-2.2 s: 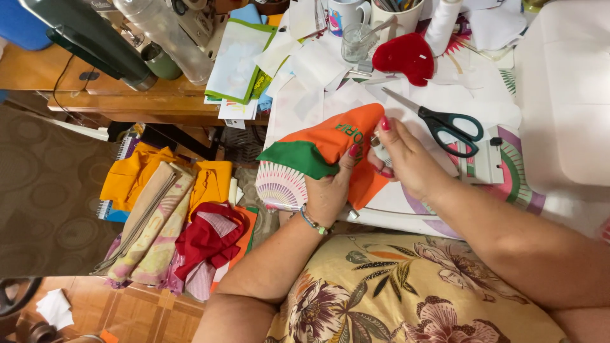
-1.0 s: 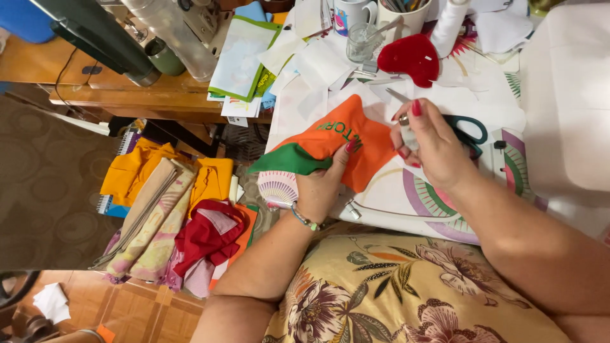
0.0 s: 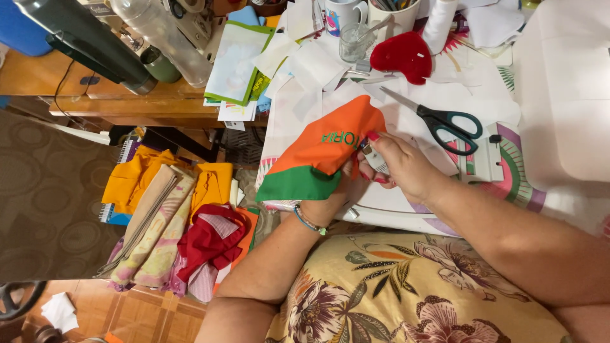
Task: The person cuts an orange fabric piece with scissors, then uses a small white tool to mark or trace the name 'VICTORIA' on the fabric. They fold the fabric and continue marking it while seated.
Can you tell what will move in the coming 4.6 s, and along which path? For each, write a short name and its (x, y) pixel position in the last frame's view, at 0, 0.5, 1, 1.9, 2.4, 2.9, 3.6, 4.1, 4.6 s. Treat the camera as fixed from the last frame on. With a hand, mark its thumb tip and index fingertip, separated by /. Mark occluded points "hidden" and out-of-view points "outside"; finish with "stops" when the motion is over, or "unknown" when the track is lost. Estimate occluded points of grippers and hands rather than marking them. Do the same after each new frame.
orange and green embroidered fabric: (321, 152) (335, 140) (334, 143) (335, 141) (334, 143) (335, 142) (345, 152) (354, 217) (399, 184)
small white lighter: (375, 158) (376, 154) (376, 156) (372, 157) (371, 159) (373, 159) (427, 105) (438, 113) (438, 113)
left hand: (356, 143)/(352, 132) (355, 147)/(348, 136) (365, 150)/(361, 139) (353, 148)/(350, 138) (350, 150)/(347, 143) (346, 150)/(343, 141) (330, 147)/(333, 135) (365, 208)/(365, 203) (342, 189)/(346, 179)
right hand: (372, 135)/(364, 151) (372, 125)/(361, 156) (371, 130)/(364, 158) (368, 129)/(362, 162) (367, 133)/(370, 167) (370, 135)/(366, 162) (420, 112)/(425, 98) (386, 132)/(356, 126) (456, 127)/(463, 122)

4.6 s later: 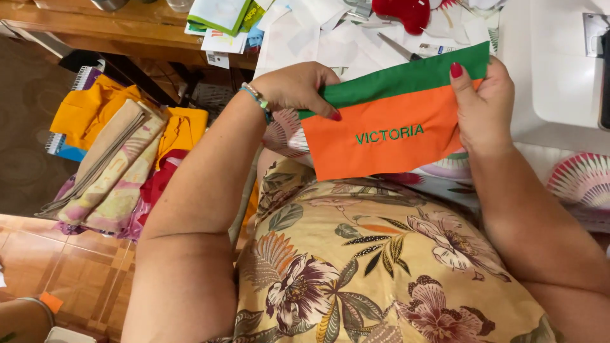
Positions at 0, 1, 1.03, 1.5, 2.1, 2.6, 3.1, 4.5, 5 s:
orange and green embroidered fabric: (393, 119) (384, 125) (385, 119) (290, 78) (339, 47) (320, 49) (325, 47) (330, 51) (332, 52)
small white lighter: (436, 50) (429, 52) (429, 52) (427, 52) (426, 60) (369, 74) (369, 77) (371, 83) (366, 85)
left hand: (338, 120)/(342, 111) (365, 133)/(370, 89) (359, 124)/(364, 91) (275, 59)/(267, 60) (331, 61)/(331, 76) (322, 59)/(323, 66) (316, 56)/(318, 61) (328, 73)/(326, 77) (329, 72)/(326, 75)
right hand: (454, 64)/(459, 62) (410, 66)/(417, 67) (406, 53)/(412, 51) (432, 63)/(431, 59) (426, 63)/(428, 59) (359, 87)/(362, 57) (366, 85)/(357, 79) (368, 65)/(369, 96) (363, 69)/(364, 98)

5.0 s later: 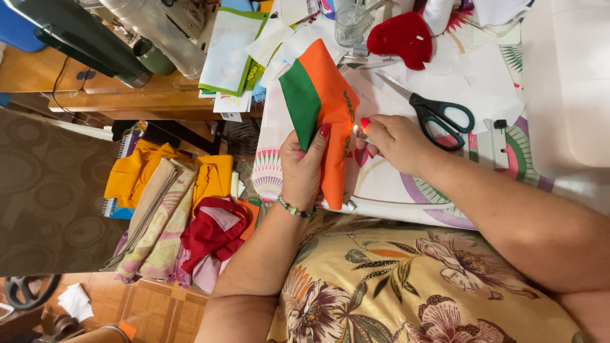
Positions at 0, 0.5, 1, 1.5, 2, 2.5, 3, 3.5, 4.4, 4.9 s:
orange and green embroidered fabric: (324, 110) (325, 109) (325, 108) (333, 123) (338, 128) (363, 149) (392, 102) (400, 65) (393, 65) (379, 91)
small white lighter: (365, 136) (363, 136) (361, 134) (400, 84) (392, 115) hidden hidden hidden hidden hidden
left hand: (325, 129)/(322, 132) (325, 130)/(322, 133) (324, 129)/(320, 130) (317, 121)/(317, 115) (327, 124)/(327, 116) (342, 138)/(349, 120) (339, 88)/(355, 75) (333, 51)/(333, 51) (302, 47)/(308, 48) (296, 67)/(298, 64)
right hand: (359, 122)/(366, 148) (359, 124)/(364, 147) (361, 120)/(363, 143) (399, 67)/(398, 95) (361, 132)/(372, 106) (417, 77)/(418, 63) (448, 29)/(455, 40) (481, 4)/(476, 7) (477, 18)/(479, 47) (434, 43)/(438, 62)

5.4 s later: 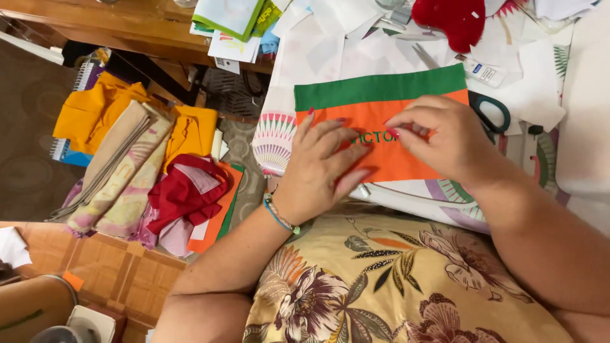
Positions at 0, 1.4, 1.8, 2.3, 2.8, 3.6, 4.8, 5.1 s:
orange and green embroidered fabric: (379, 122) (395, 127) stops
left hand: (373, 171)/(371, 146) (389, 186)/(382, 140) (387, 185)/(379, 143) (386, 185)/(379, 142) (386, 185)/(380, 142) (384, 135)/(382, 131) (386, 129)/(389, 130) (385, 122)/(387, 116)
right hand: (397, 130)/(388, 126) (394, 141)/(392, 139) (399, 138)/(394, 139) (398, 137)/(394, 137) (398, 130)/(397, 125) (410, 121)/(413, 113) (564, 59)/(506, 45) (576, 31)/(520, 37)

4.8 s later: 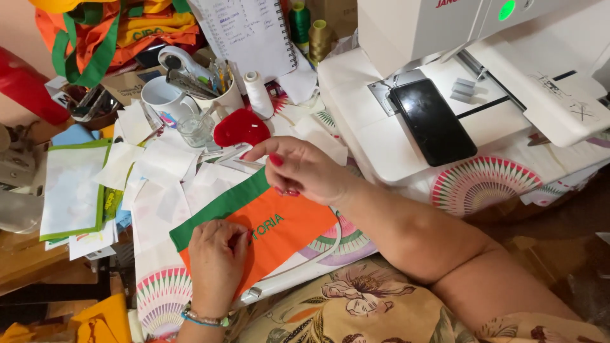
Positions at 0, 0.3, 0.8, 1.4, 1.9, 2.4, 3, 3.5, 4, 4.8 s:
orange and green embroidered fabric: (257, 227) (257, 227) (261, 218) (268, 218) (271, 219) (265, 221) (266, 234) (260, 237) (250, 237) (196, 160)
small white lighter: (264, 160) (264, 160) (264, 160) (264, 160) (264, 160) (264, 160) hidden hidden hidden (273, 150)
left hand: (244, 233)/(245, 233) (238, 230)/(236, 225) (185, 208)/(179, 204) (212, 215)/(188, 216) (207, 218)/(188, 223) (228, 216)/(188, 192) (273, 233)/(269, 224) (261, 228)/(259, 216) (257, 234)/(251, 220) (199, 167)/(192, 168)
right hand: (272, 160)/(249, 161) (285, 130)/(266, 143) (278, 167)/(277, 157) (281, 168)/(279, 152) (281, 168)/(288, 159) (271, 167)/(273, 163) (249, 176)/(250, 158) (247, 178)/(253, 163) (246, 197)/(244, 172) (280, 153)/(272, 146)

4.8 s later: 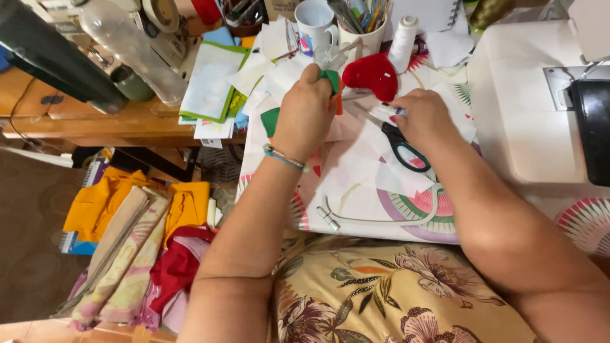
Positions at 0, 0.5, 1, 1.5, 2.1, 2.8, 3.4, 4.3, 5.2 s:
orange and green embroidered fabric: (329, 92) (343, 96) (316, 112) (324, 116) (327, 131) (327, 116) (328, 113) (326, 123) (330, 164)
small white lighter: (393, 111) (383, 113) (373, 116) (360, 120) (358, 125) (359, 124) (360, 128) (350, 162) (371, 125)
left hand: (332, 99)/(326, 97) (343, 97)/(334, 96) (317, 113)/(321, 104) (327, 111)/(328, 101) (333, 125)/(332, 117) (334, 120)/(329, 117) (347, 113)/(334, 118) (323, 116)/(325, 105) (341, 141)/(342, 131)
right hand: (396, 117)/(392, 106) (418, 93)/(416, 86) (378, 97)/(357, 117) (359, 104)/(356, 126) (356, 108)/(355, 132) (357, 107)/(352, 126) (355, 106)/(348, 124) (350, 151)/(364, 168) (364, 122)/(366, 115)

